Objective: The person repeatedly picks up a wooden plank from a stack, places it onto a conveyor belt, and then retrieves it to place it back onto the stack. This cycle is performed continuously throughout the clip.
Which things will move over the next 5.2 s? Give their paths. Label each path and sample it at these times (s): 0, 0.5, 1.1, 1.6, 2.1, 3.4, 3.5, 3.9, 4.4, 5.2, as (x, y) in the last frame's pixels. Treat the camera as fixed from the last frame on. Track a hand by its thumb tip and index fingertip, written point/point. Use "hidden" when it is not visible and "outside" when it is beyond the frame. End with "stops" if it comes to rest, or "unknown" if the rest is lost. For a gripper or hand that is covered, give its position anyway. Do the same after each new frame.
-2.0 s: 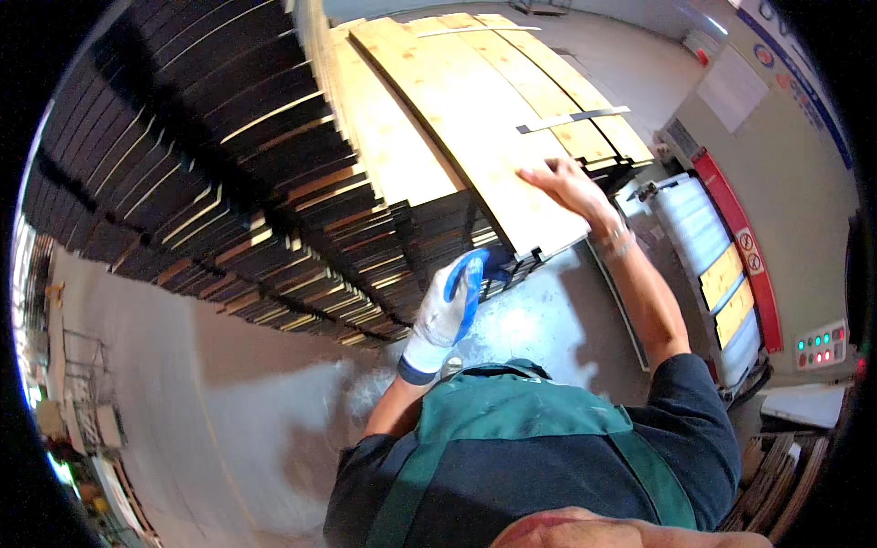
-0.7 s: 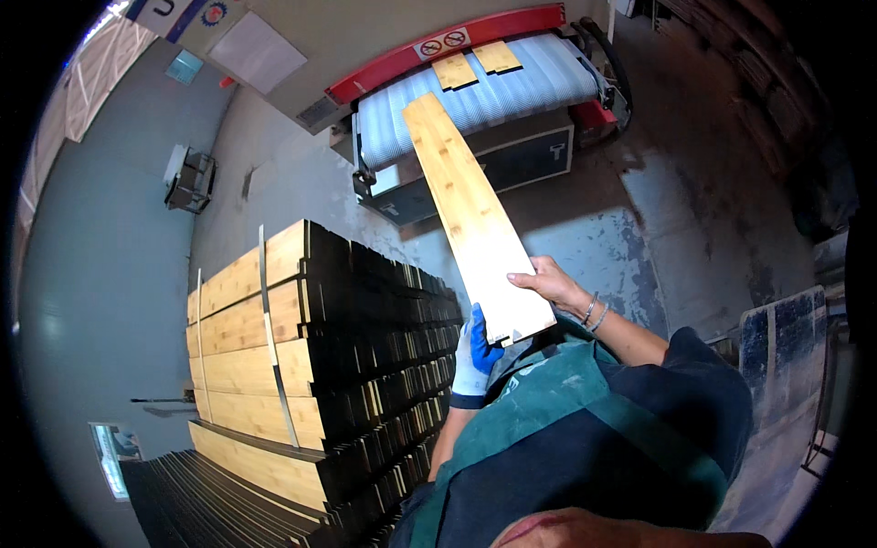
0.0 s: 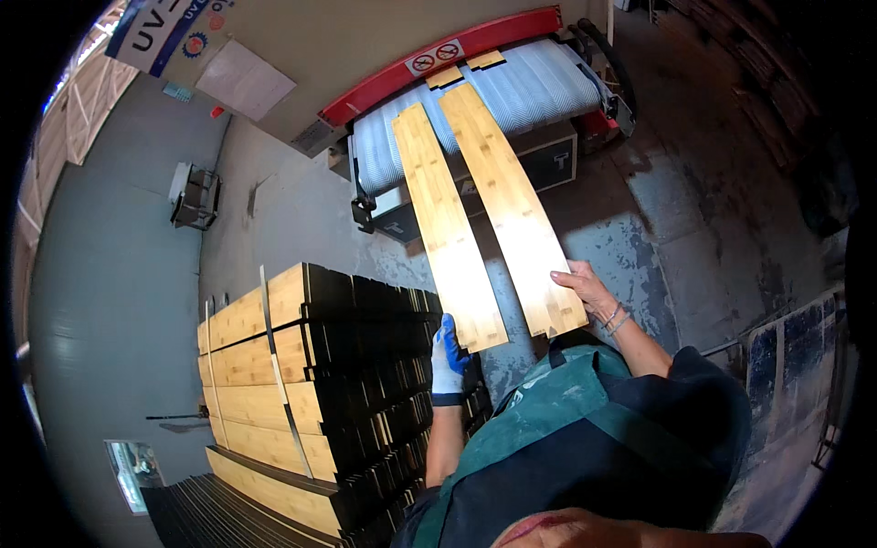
bamboo plank: (510, 199) (488, 174) (490, 147) (451, 85) stops
bamboo plank: (443, 219) (434, 197) (443, 172) (408, 107) stops
bamboo plank: hidden hidden hidden (279, 490) (279, 490) (368, 335) (394, 299) (490, 223) (503, 195) (556, 163)
bamboo plank: hidden hidden hidden hidden hidden hidden hidden hidden (475, 217) (493, 187)
left hand: (456, 321)/(462, 312) (432, 284)/(450, 280) (444, 258)/(444, 247) (418, 330)/(433, 310) (372, 514)/(344, 528) (456, 407)/(457, 384) (476, 387)/(466, 364) (530, 339)/(517, 311) (511, 324)/(503, 292) (514, 283)/(516, 301)
right hand: (553, 274)/(545, 272) (525, 235)/(517, 234) (531, 198)/(519, 201) (534, 238)/(530, 254) (297, 442)/(312, 445) (457, 371)/(462, 351) (476, 346)/(482, 329) (536, 287)/(543, 284) (547, 256)/(541, 255) (595, 234)/(588, 232)

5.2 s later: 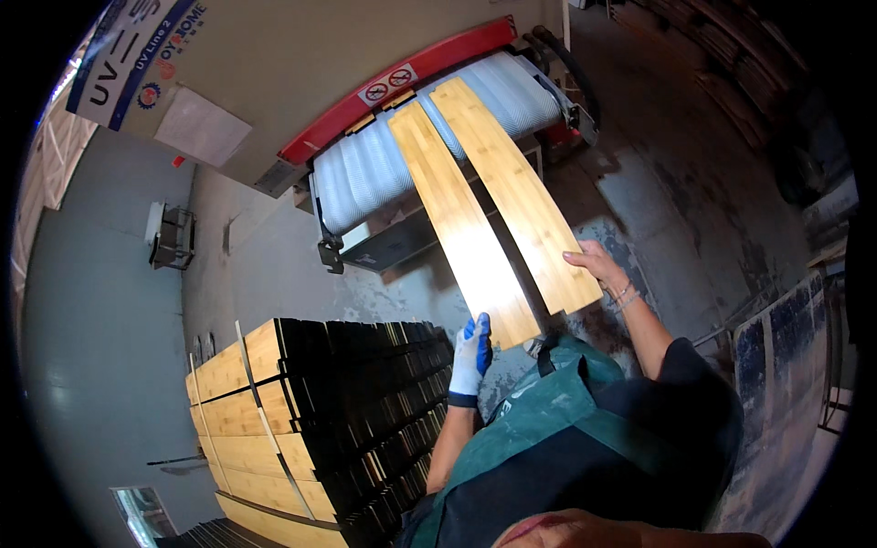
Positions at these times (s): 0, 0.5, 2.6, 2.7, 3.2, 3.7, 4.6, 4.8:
bamboo plank: (518, 189) (499, 168) (452, 94) stops
bamboo plank: (456, 219) (450, 200) (412, 115) stops
bamboo plank: hidden hidden outside outside (292, 536) (355, 384) (446, 248) (460, 236)
bamboo plank: hidden hidden hidden hidden hidden hidden (391, 295) (390, 268)
left hand: (486, 316)/(489, 333) (469, 282)/(473, 298) outside/(338, 546) outside/(343, 536) (334, 522)/(331, 480) (405, 389)/(409, 360) (431, 341)/(447, 342) (428, 331)/(442, 333)
right hand: (564, 257)/(558, 254) (550, 225)/(542, 225) (297, 531)/(305, 524) (292, 517)/(299, 510) (367, 488)/(367, 470) (466, 406)/(464, 383) (522, 312)/(516, 306) (529, 307)/(522, 303)

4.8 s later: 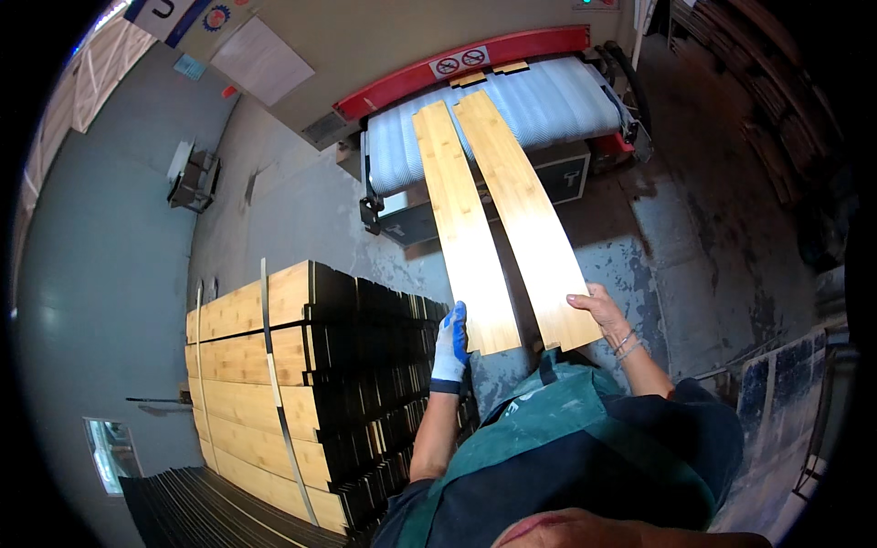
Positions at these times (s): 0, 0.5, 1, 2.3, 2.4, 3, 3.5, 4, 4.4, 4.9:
bamboo plank: (525, 212) (506, 181) (514, 163) (473, 90) stops
bamboo plank: (460, 223) (446, 198) (457, 181) (425, 107) stops
bamboo plank: hidden hidden hidden hidden hidden hidden (369, 524) (543, 282) (553, 249) (606, 199)
bamboo plank: hidden hidden hidden hidden hidden hidden hidden hidden (509, 257) (518, 212)
left hand: (461, 305)/(474, 310) (440, 274)/(452, 277) (441, 244)/(452, 244) unknown
right hand: (570, 298)/(561, 294) (541, 254)/(533, 253) (540, 220)/(533, 222) unknown

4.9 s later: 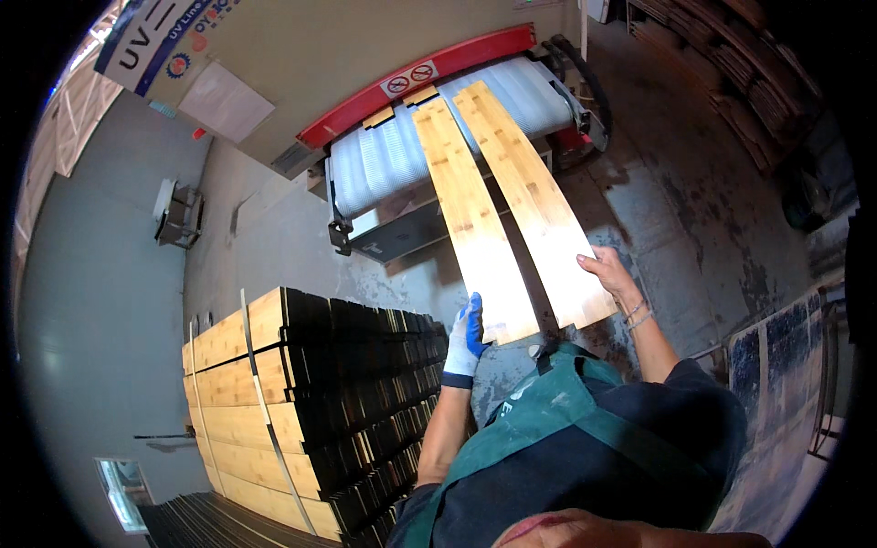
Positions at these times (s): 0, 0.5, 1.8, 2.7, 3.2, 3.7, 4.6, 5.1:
bamboo plank: (537, 195) (516, 168) (464, 85) stops
bamboo plank: (470, 219) (458, 194) (422, 103) stops
bamboo plank: hidden hidden outside outside outside (316, 431) (457, 241) (473, 208)
bamboo plank: hidden hidden hidden hidden hidden hidden (423, 277) (413, 228)
left hand: (475, 297)/(489, 295) (462, 263)/(477, 268) (346, 417)/(347, 384) outside outside (332, 446)/(350, 403) (468, 356)/(454, 333) (420, 315)/(434, 310)
right hand: (577, 258)/(570, 257) (558, 218)/(549, 223) (493, 278)/(494, 291) outside outside/(171, 539) (396, 417)/(381, 393) (500, 289)/(493, 286) (512, 268)/(504, 264)

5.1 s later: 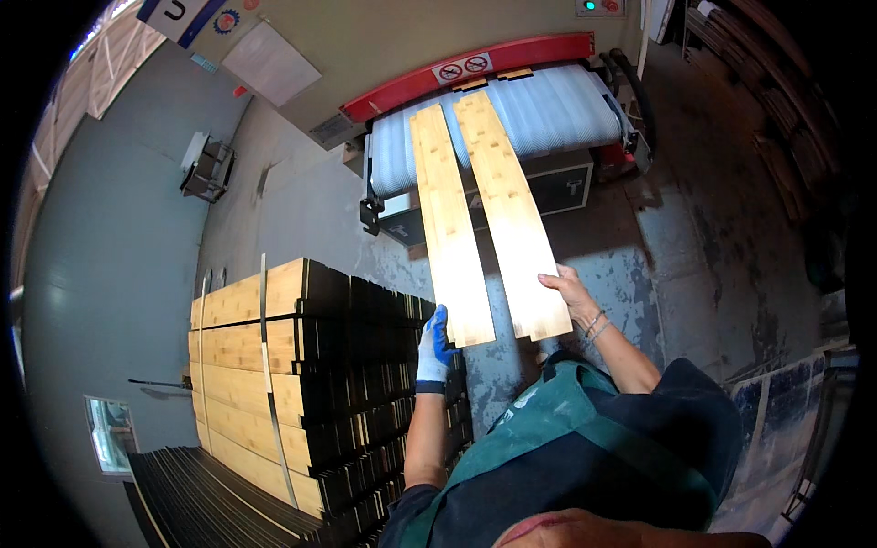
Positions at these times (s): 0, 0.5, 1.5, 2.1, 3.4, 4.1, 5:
bamboo plank: (511, 208) (495, 181) (474, 164) hidden (470, 108) (470, 108) hidden
bamboo plank: (448, 219) (441, 194) (426, 122) (426, 122) (426, 122) (426, 122) hidden
bamboo plank: hidden hidden outside outside (350, 433) (515, 288) (579, 188)
left hand: (440, 306)/(454, 303) (430, 272)/(444, 271) (348, 424)/(354, 394) outside (419, 414)/(413, 382) (520, 382)/(507, 348) (503, 301)/(499, 303)
right hand: (539, 275)/(532, 269) (519, 238)/(511, 234) (484, 171)/(477, 167) (152, 530)/(168, 509) (440, 370)/(439, 357) (543, 326)/(543, 316) (603, 258)/(596, 258)

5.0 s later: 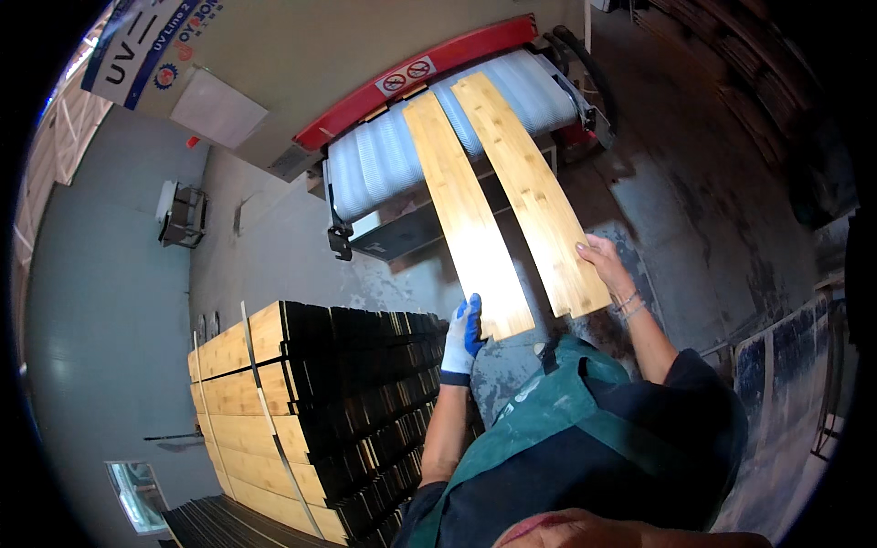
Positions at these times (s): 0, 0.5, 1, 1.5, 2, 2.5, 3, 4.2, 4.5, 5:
bamboo plank: (532, 189) (503, 161) (495, 162) (460, 90) (460, 90) (460, 90) (460, 90) (460, 90) (460, 90) hidden
bamboo plank: (463, 212) (458, 187) (449, 179) (412, 113) (412, 113) (412, 113) (412, 113) (412, 113) (412, 113) hidden
bamboo plank: hidden hidden outside outside outside outside outside (443, 283) (459, 242) (468, 202)
bamboo plank: hidden hidden hidden hidden hidden hidden hidden hidden (423, 274) (413, 226)
left hand: (484, 306)/(481, 309) (476, 260)/(484, 267) (460, 253)/(473, 248) (345, 452)/(335, 426) outside outside outside (487, 401)/(464, 371) (451, 363)/(450, 348) (423, 320)/(431, 314)
right hand: (578, 246)/(571, 247) (564, 212)/(555, 213) (588, 185)/(570, 191) (480, 315)/(485, 323) outside/(214, 545) outside (227, 536)/(230, 513) (478, 330)/(475, 321) (499, 286)/(496, 286) (506, 259)/(501, 256)

